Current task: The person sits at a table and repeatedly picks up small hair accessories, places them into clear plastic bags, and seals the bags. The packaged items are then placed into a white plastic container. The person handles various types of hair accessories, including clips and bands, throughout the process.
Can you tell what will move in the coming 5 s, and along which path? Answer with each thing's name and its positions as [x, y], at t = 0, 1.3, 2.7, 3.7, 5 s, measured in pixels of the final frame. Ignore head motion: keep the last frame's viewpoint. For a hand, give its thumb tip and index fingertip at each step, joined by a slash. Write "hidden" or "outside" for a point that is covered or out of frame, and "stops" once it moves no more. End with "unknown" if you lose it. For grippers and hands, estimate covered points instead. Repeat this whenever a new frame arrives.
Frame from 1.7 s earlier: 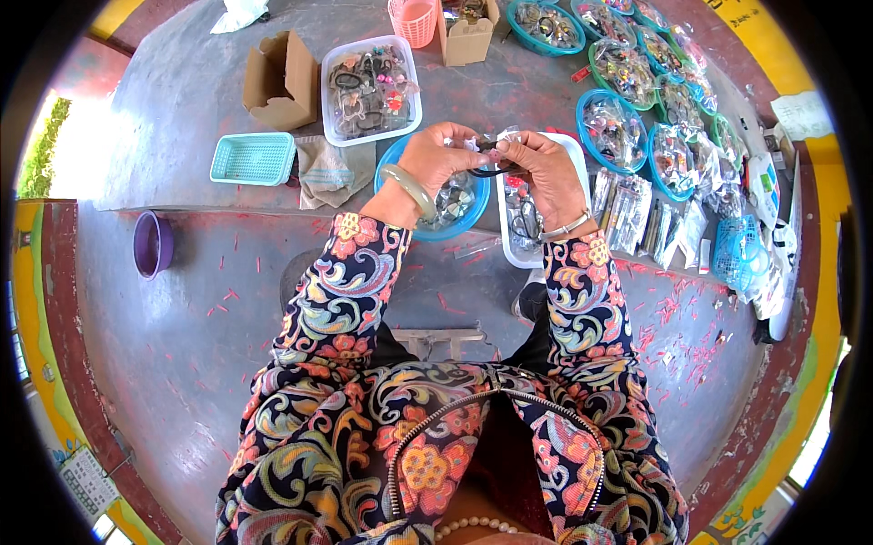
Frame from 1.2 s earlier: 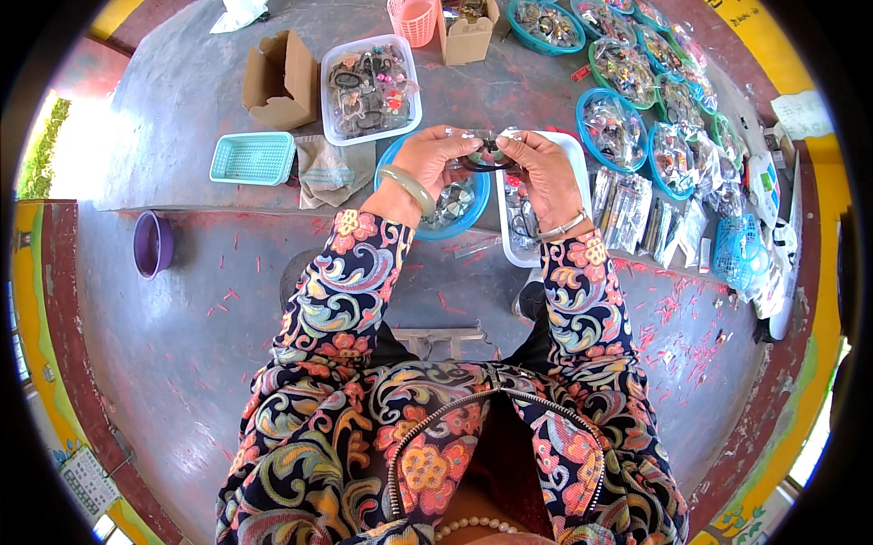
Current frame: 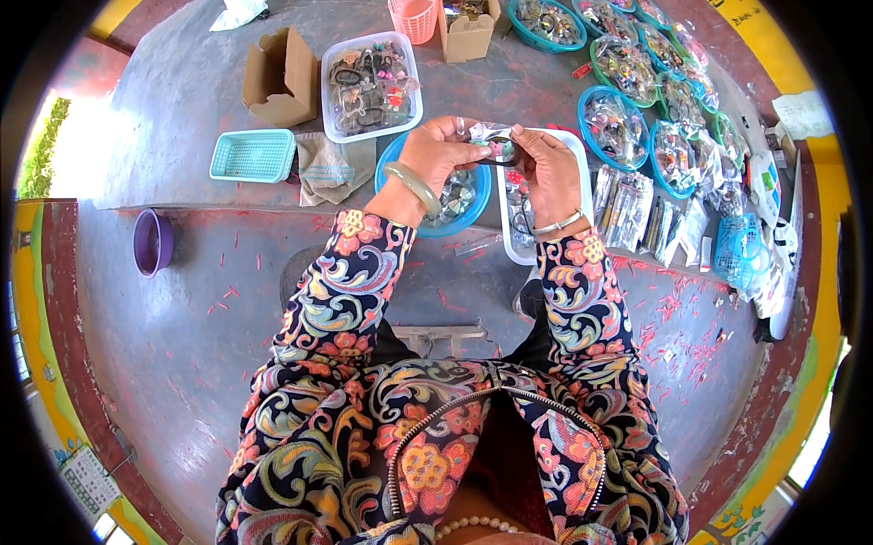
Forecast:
black hair tie in clear bag: [495, 143] [472, 142] [495, 159] hidden hidden
left hand: [485, 147]/[481, 130] [465, 128]/[467, 123] [480, 141]/[487, 140] [468, 130]/[476, 134] [339, 83]/[358, 82]
right hand: [521, 129]/[516, 134] [496, 137]/[494, 138] [517, 158]/[515, 155] [582, 221]/[584, 221] [455, 182]/[457, 157]

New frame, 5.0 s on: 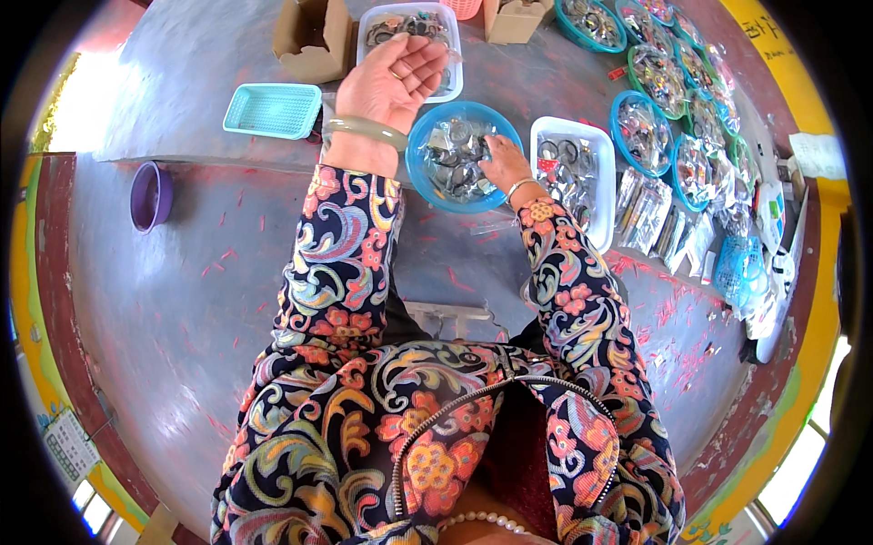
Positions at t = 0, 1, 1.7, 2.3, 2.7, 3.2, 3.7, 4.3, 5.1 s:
brown hair tie with gold bead in clear bag: hidden hidden [541, 113] [540, 149] [538, 149] [533, 151] [529, 150] [526, 156] [534, 137]
left hand: [402, 38]/[421, 42] [440, 54]/[457, 59] [519, 110]/[524, 116] [532, 136]/[540, 136] [530, 124]/[539, 129] [529, 124]/[537, 131] [526, 122]/[531, 127] [524, 122]/[524, 132] [517, 119]/[522, 123]
right hand: [483, 161]/[488, 136] [479, 169]/[472, 159] [560, 138]/[553, 130] [565, 135]/[553, 131] [564, 133]/[552, 130] [561, 133]/[549, 130] [553, 134]/[543, 134] [547, 135]/[542, 136] [557, 129]/[549, 131]

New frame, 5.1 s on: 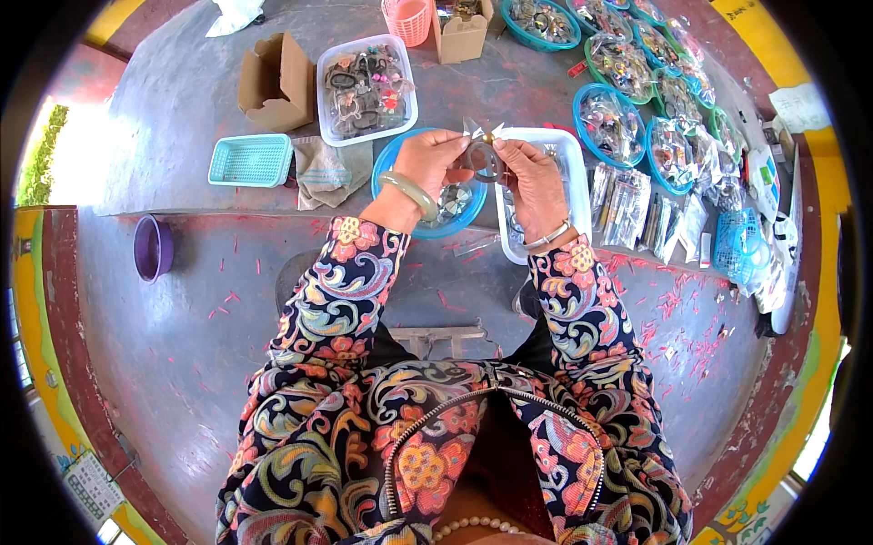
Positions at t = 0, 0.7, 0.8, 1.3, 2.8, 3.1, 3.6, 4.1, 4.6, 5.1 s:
brown hair tie with gold bead in clear bag: [484, 154] [484, 155] [484, 155] [506, 152] [489, 134] [493, 136] [492, 138] [490, 143] [495, 155] [498, 163]
left hand: [464, 139]/[472, 143] [464, 136]/[470, 140] [464, 136]/[470, 140] [469, 145]/[483, 121] [467, 145]/[472, 145] [469, 143]/[474, 144] [471, 147]/[477, 149] [473, 146]/[477, 148] [479, 153]/[484, 156] [485, 162]/[490, 160]

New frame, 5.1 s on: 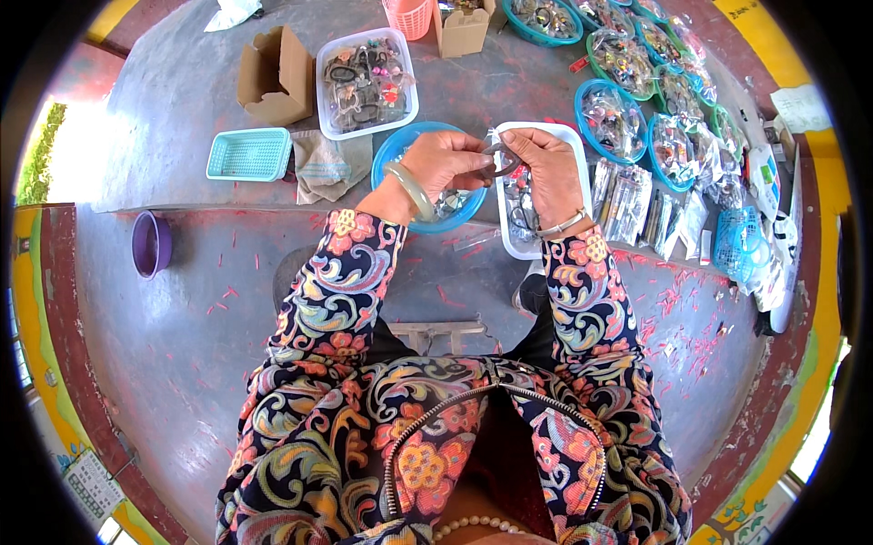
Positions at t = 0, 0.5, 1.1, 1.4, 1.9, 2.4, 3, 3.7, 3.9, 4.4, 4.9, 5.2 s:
brown hair tie with gold bead in clear bag: [501, 157] [500, 159] [467, 119] [475, 119] [475, 134] [476, 135] [531, 178] hidden hidden hidden hidden hidden
left hand: [487, 156]/[492, 154] [491, 162]/[495, 163] [461, 121]/[463, 119] [469, 126]/[473, 125] [462, 116]/[468, 117] [455, 113]/[466, 115] [470, 113]/[478, 120] [472, 116]/[486, 122] [465, 118]/[480, 122] [374, 77]/[397, 73] [347, 82]/[366, 79] [352, 84]/[372, 81]
right hand: [510, 136]/[504, 135] [507, 135]/[504, 135] [484, 140]/[477, 144] [486, 142]/[481, 149] [490, 148]/[484, 158] [495, 153]/[488, 156] [539, 190]/[539, 193] [551, 213]/[553, 214] [532, 222]/[525, 223] [523, 198]/[523, 201] [437, 195]/[437, 182] [439, 187]/[442, 176]

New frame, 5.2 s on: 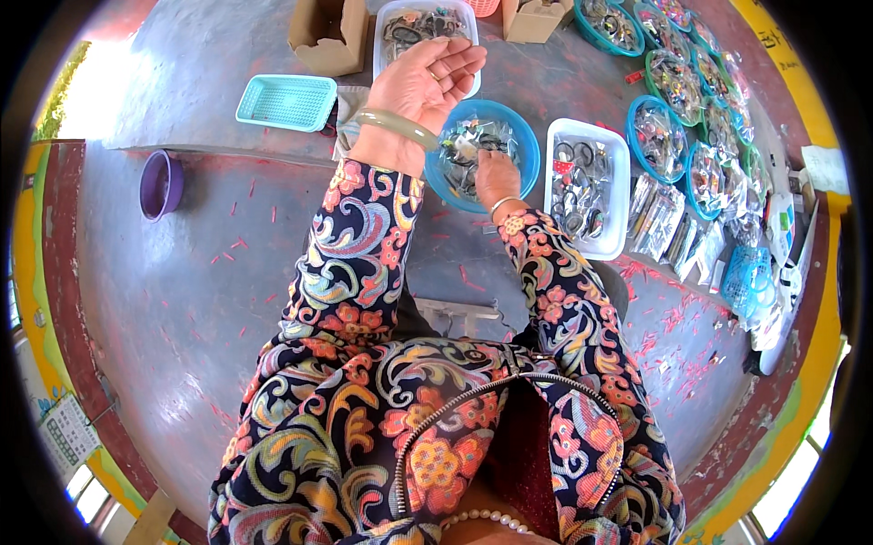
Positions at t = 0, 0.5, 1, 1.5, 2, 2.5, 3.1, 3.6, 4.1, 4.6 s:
gold hair accessory on card in clear bag: [468, 154] [541, 102] [572, 113] [592, 130] [594, 131] [594, 130] [589, 130] [595, 125] stops
left hand: [440, 42]/[460, 45] [478, 58]/[493, 63] [544, 117]/[546, 119] [564, 142]/[561, 144] [561, 153]/[559, 143] [557, 132]/[556, 134] [558, 128]/[556, 132] stops
right hand: [481, 166]/[485, 156] [546, 123]/[537, 113] [586, 141]/[573, 127] [590, 136]/[588, 140] [583, 135]/[581, 132] [581, 134]/[578, 137] [582, 131]/[577, 140] [589, 129]/[584, 140] stops

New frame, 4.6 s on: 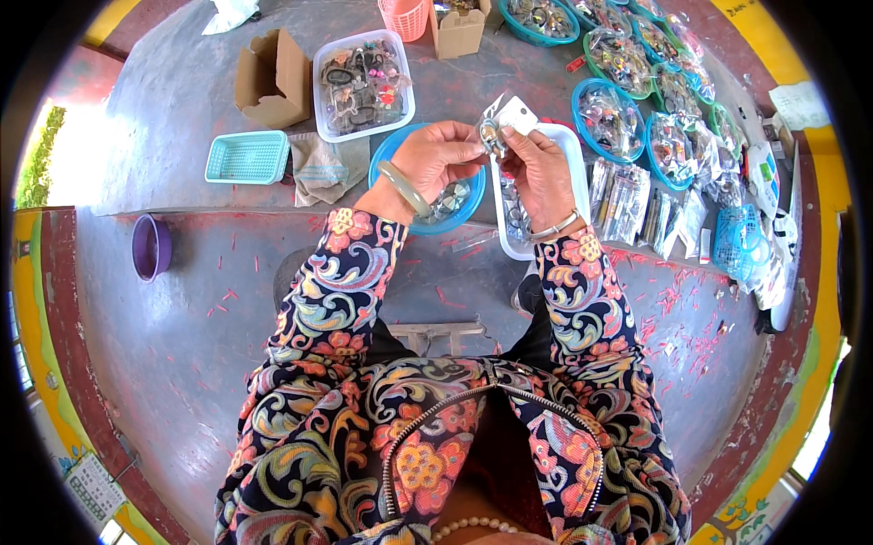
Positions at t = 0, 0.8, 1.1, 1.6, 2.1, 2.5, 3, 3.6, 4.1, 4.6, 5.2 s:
gold hair accessory on card in clear bag: [505, 125] [493, 130] [499, 144] [484, 153] [485, 152] [489, 158] [486, 167] stops
left hand: [476, 143]/[480, 137] [475, 137]/[476, 116] [483, 147]/[491, 122] [472, 134]/[476, 129] [471, 131]/[477, 127] [477, 141]/[481, 135] [478, 144]/[481, 142] [469, 140]/[472, 138] [474, 143]/[480, 147] stops
right hand: [511, 131]/[511, 143] [511, 132]/[504, 139] [514, 134]/[508, 150] [501, 135]/[497, 138] [495, 144]/[492, 135] stops

